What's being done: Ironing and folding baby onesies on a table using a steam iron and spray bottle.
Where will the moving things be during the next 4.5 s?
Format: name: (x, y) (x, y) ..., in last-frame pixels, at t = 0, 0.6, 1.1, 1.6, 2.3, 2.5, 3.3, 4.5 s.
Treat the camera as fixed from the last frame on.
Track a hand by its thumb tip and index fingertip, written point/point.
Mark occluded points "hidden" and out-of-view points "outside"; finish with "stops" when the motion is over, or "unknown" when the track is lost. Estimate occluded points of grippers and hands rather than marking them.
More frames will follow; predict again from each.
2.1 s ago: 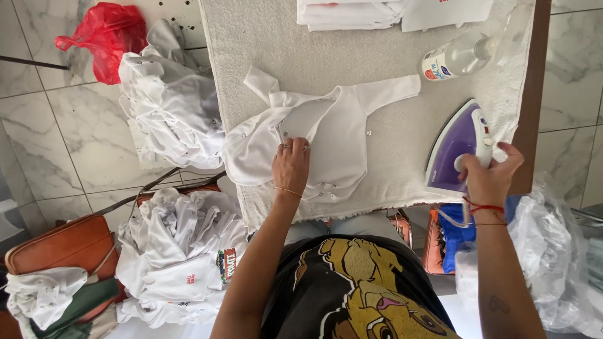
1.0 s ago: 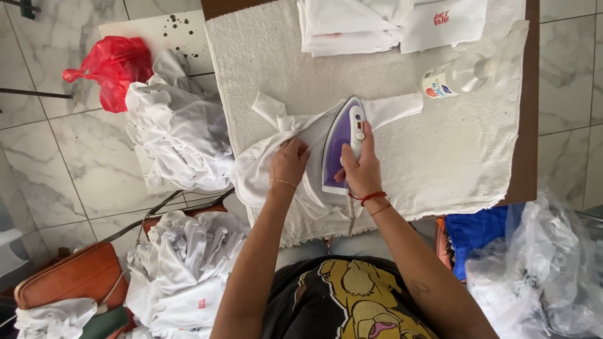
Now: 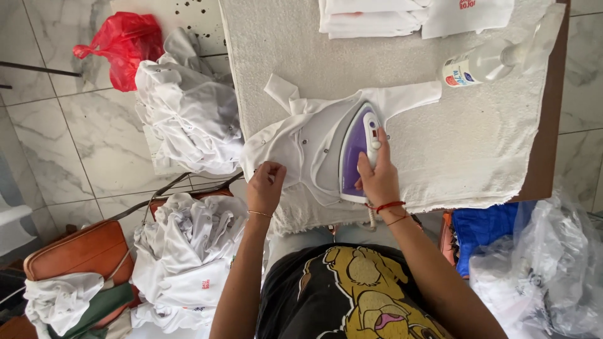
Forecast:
purple and white steam iron: (361, 155) (322, 175) (326, 179) (356, 144) (448, 125) (433, 110) (486, 156) (482, 158)
left hand: (283, 169)/(280, 171) (274, 182)/(271, 184) (274, 183)/(272, 184) (288, 187)/(286, 186) (366, 96)/(355, 89) (361, 96)/(349, 95) (392, 81)/(389, 82) (223, 153)/(235, 163)
right hand: (359, 155)/(378, 130) (330, 172)/(353, 151) (331, 169)/(356, 151) (357, 136)/(377, 114) (438, 117)/(444, 99) (417, 108)/(415, 86) (497, 152)/(507, 135) (309, 105)/(306, 100)

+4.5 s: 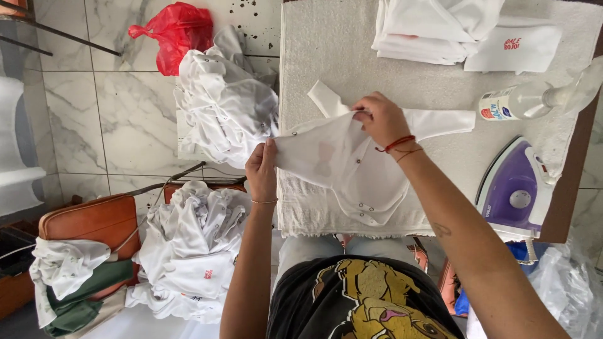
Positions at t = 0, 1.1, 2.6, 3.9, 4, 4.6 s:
white long-sleeved baby onesie: (358, 160) (354, 139) (368, 128) (365, 136) stops
clear spray bottle: (528, 101) (528, 101) (528, 101) (493, 190) (465, 239) (447, 250)
left hand: (269, 144)/(277, 156) (356, 221)/(355, 220) (334, 168)/(325, 172) (364, 220)/(367, 229) (363, 219)/(362, 225) (354, 241)/(354, 246)
right hand: (357, 114)/(355, 109) (392, 173)/(393, 167) (414, 185)/(416, 184) (489, 191)/(480, 171) (448, 221)/(448, 203) (419, 233)/(420, 229)

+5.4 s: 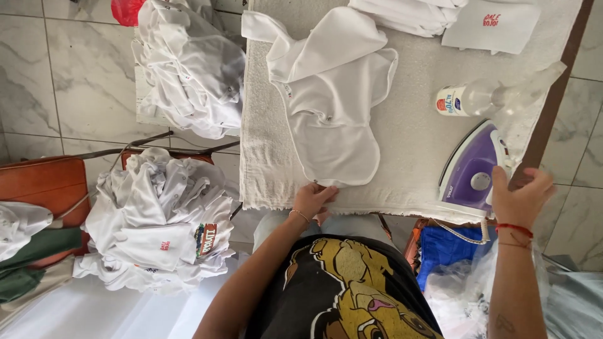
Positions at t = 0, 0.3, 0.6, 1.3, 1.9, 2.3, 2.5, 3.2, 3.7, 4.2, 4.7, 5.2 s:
purple and white steam iron: (476, 169) (457, 186) (381, 165) (354, 179) (305, 134) (340, 174) (358, 160) (343, 152) (300, 142) (323, 176) (352, 190) (353, 182)
left hand: (336, 188)/(333, 194) (333, 184)/(332, 192) (335, 191)/(334, 196) (294, 127)/(285, 133) (281, 108)/(274, 109) (277, 105)/(272, 107) (276, 104)/(273, 106) (277, 101)/(273, 102) (274, 102)/(271, 101) (280, 114)/(275, 113) (281, 115)/(276, 114) (310, 172)/(299, 168)
right hand: (500, 170)/(529, 168) (456, 179)/(472, 166) (373, 170)/(381, 147) (349, 195)/(346, 172) (294, 144)/(305, 117) (336, 190)/(338, 164) (357, 164)/(372, 143) (340, 153)/(350, 129) (303, 145)/(306, 117) (330, 188)/(322, 163) (360, 207)/(348, 183) (355, 198)/(348, 173)

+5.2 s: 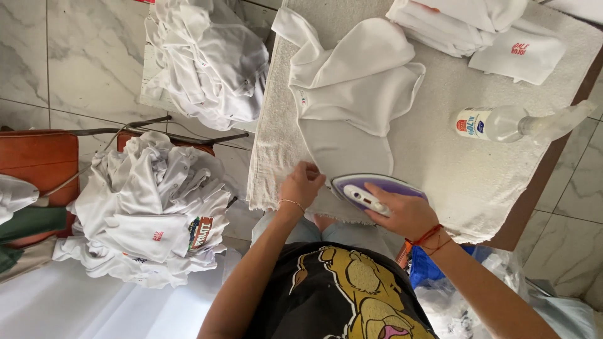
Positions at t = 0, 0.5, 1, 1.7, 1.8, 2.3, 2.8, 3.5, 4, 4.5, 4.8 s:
purple and white steam iron: (379, 196) (397, 183) (349, 181) (358, 192) (353, 185) (345, 188) (336, 178) (341, 179) (441, 203) (456, 190) (456, 190)
left hand: (325, 178)/(313, 173) (329, 192)/(323, 197) (319, 196)/(316, 198) (291, 154)/(291, 156) (299, 146)/(296, 147) (301, 143)/(297, 143) (285, 128)/(285, 129) (290, 127)/(291, 131) (327, 186)/(311, 175) (350, 198)/(337, 190) (350, 198)/(337, 197)
right hand: (370, 210)/(366, 184) (390, 191)/(396, 165) (338, 193)/(343, 166) (346, 208)/(338, 184) (341, 196)/(340, 170) (334, 191)/(345, 164) (327, 184)/(329, 155) (337, 188)/(334, 157) (441, 202)/(452, 182) (385, 193)/(392, 188) (374, 192)/(376, 190)

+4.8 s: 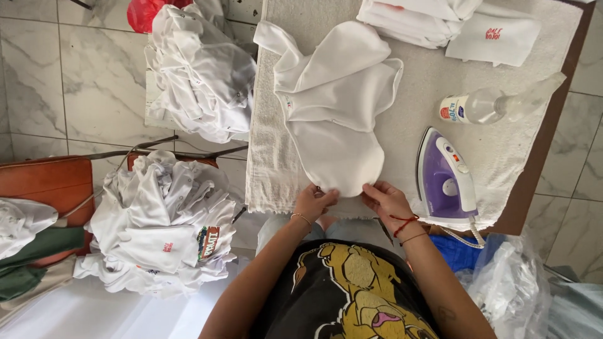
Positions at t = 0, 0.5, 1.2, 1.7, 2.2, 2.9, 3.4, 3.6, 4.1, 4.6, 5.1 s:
purple and white steam iron: (446, 177) (446, 177) (446, 177) (446, 177) (446, 177) (446, 177) (446, 177) (446, 177) (368, 171) (376, 193) (328, 171)
left hand: (339, 194)/(328, 194) (338, 199)/(328, 204) (343, 195)/(340, 199) (330, 154)/(320, 160) (328, 180)/(312, 181) (330, 182)/(324, 170) (319, 193)/(320, 178) (319, 191)/(317, 180) (302, 167)/(290, 161) (302, 165)/(295, 164) (288, 134)/(284, 137)
right hand: (362, 186)/(365, 184) (368, 190)/(378, 195) (361, 180)/(362, 187) (378, 164)/(382, 164) (359, 184)/(373, 189) (349, 185)/(348, 185) (367, 196)/(368, 194) (441, 175)/(474, 168) (353, 185)/(347, 165) (363, 212)/(351, 190) (313, 178)/(321, 153)

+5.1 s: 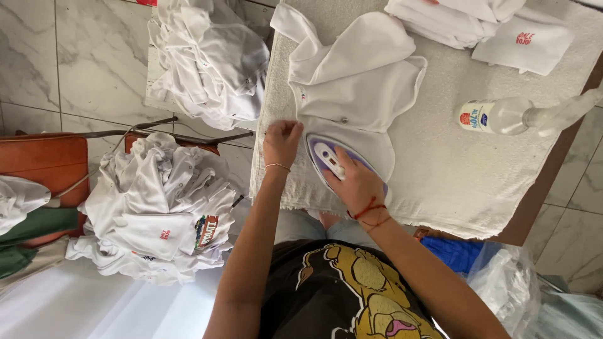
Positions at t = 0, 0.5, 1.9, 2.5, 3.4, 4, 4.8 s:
purple and white steam iron: (340, 167) (340, 161) (452, 192) (457, 195) stops
white long-sleeved baby onesie: (351, 97) (351, 97) (356, 110) (354, 190) (351, 143) (328, 131) (339, 136)
left hand: (301, 126)/(297, 128) (295, 123)/(295, 124) (319, 112)/(310, 115) (338, 211)/(362, 214) (318, 104)/(326, 81) (347, 178)/(354, 174) (362, 187)/(368, 179)
right hand: (326, 174)/(337, 149) (326, 171)/(337, 145) (450, 180)/(483, 164) (386, 165)/(367, 165) (417, 145)/(429, 139) (395, 135)/(402, 113) (405, 124)/(399, 125)

